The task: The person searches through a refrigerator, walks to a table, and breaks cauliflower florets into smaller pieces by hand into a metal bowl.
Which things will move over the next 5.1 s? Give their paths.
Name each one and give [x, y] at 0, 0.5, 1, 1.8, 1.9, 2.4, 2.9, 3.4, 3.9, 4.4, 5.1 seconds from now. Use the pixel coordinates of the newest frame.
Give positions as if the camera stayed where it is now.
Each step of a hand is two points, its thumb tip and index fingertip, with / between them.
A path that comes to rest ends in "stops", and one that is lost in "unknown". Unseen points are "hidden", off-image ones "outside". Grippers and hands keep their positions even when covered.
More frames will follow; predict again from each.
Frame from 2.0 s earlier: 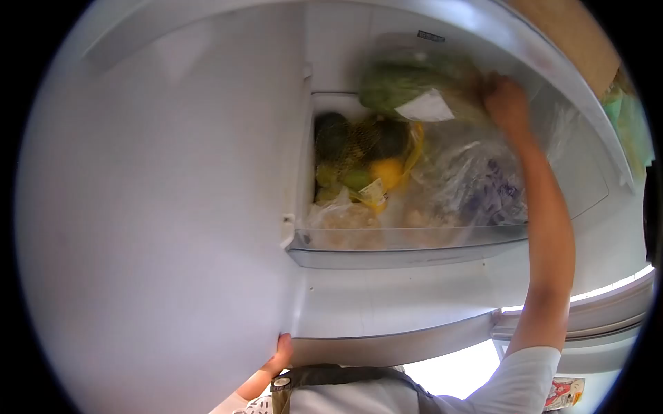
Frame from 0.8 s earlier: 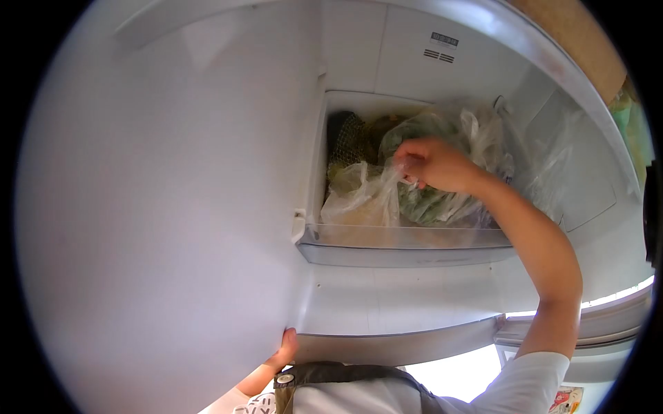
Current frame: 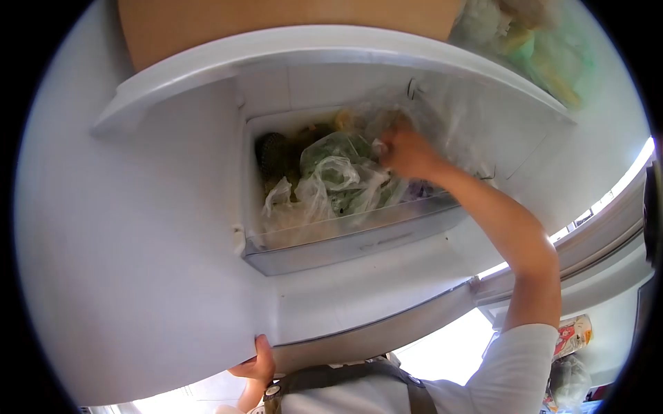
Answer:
clear bag of light green vegetables: [340, 171] [297, 145] [307, 163] [310, 158] stops
clear bag of dark green vegetables: hidden [448, 173] [448, 173] [420, 163] [417, 159] [435, 144] [415, 151] [429, 158] stops
left hand: [254, 338]/[219, 331] [260, 336]/[216, 328] [260, 336]/[224, 329] [261, 336]/[220, 329] [260, 336]/[220, 329] [254, 336]/[222, 324] [249, 333]/[212, 326] [258, 331]/[205, 326] stops
right hand: [378, 156]/[386, 143] [273, 75]/[275, 66] [369, 170]/[370, 161] [431, 202]/[435, 185] [425, 192]/[427, 180] [445, 88]/[446, 79] [421, 184]/[418, 169] unknown

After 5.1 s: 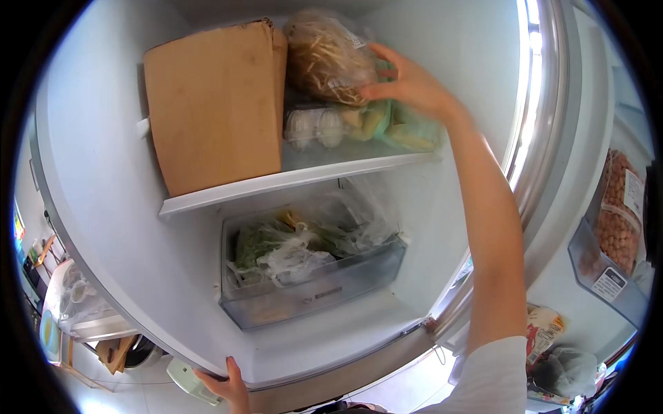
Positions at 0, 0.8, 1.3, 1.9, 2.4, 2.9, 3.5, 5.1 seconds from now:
green plastic bag of vegetables: [399, 122] [405, 103] [396, 111] [413, 116] [413, 116] [413, 116] [413, 116] hidden
refrigerator door: [585, 279] [585, 279] [585, 279] [585, 279] [585, 279] [584, 271] [579, 245] hidden
left hand: [227, 360]/[194, 361] [227, 360]/[195, 360] [228, 358]/[200, 352] outside outside outside outside unknown
right hand: [364, 91]/[371, 56] [374, 115]/[380, 115] [391, 148]/[404, 134] outside [578, 408]/[573, 406] [613, 351]/[613, 339] [617, 331]/[615, 318] unknown

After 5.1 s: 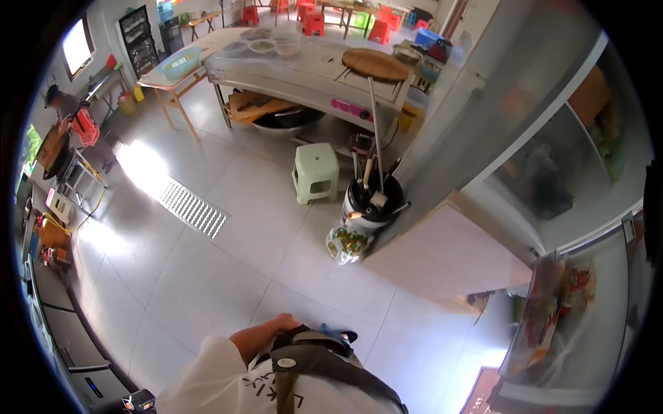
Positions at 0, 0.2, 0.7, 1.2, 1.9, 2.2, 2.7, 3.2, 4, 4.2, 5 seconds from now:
refrigerator door: hidden [572, 313] [548, 230] [558, 184] [526, 177] hidden hidden hidden hidden hidden hidden

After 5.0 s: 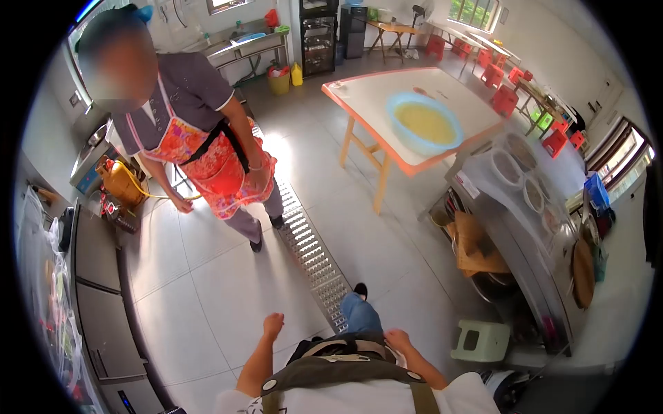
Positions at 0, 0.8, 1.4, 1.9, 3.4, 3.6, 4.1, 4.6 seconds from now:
left hand: [282, 317]/[282, 318] [310, 186]/[309, 188] [279, 163]/[279, 164] [264, 136]/[263, 138] [289, 71]/[289, 73] [300, 74]/[298, 76] [329, 53]/[328, 54] [347, 58]/[347, 59]
right hand: [385, 334]/[386, 333] [349, 149]/[352, 152] [363, 166]/[367, 170] [319, 106]/[321, 110] [332, 64]/[334, 68] [338, 66]/[339, 69] [335, 78]/[334, 79] [382, 74]/[384, 78]

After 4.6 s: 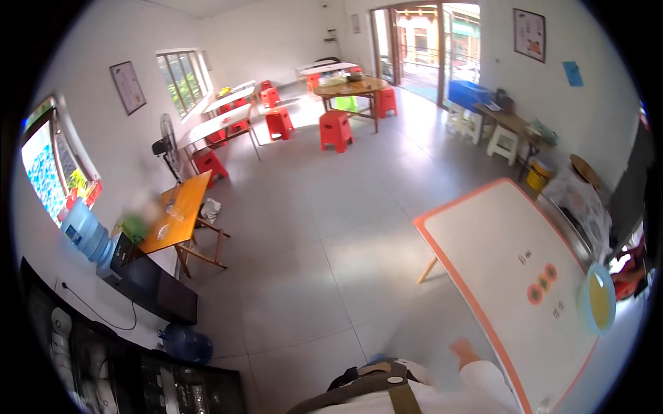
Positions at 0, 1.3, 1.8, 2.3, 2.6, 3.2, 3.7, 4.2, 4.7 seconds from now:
left hand: [319, 398]/[316, 397] [296, 237]/[294, 241] [292, 196]/[289, 202] [270, 173]/[268, 178] [277, 157]/[275, 161] [275, 137]/[274, 139] [275, 129]/[274, 131] [282, 114]/[280, 117] [281, 110]/[279, 112]
right hand: [446, 349]/[452, 347] [355, 275]/[356, 280] [343, 157]/[345, 159] [334, 168]/[338, 173] [328, 156]/[331, 158] [294, 131]/[297, 134] [294, 121]/[299, 124] [298, 110]/[301, 112] [295, 97]/[299, 99]

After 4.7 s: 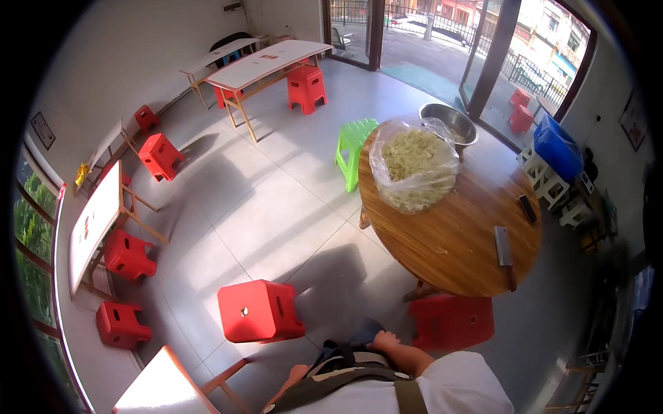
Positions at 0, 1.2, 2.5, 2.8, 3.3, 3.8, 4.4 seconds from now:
bright green plastic stool: [354, 150] [354, 150] [354, 150] [357, 152] [363, 154] [369, 157] hidden
left hand: [314, 368]/[306, 370] [275, 174]/[268, 179] [374, 115]/[373, 117] [386, 125]/[392, 123] [404, 125]/[407, 129] [403, 130]/[408, 129] [402, 133]/[409, 133]
right hand: [368, 343]/[383, 336] [325, 172]/[325, 178] [358, 145]/[357, 151] [362, 160]/[364, 165] [378, 148]/[376, 154] [378, 141]/[379, 146] [369, 135]/[372, 139]

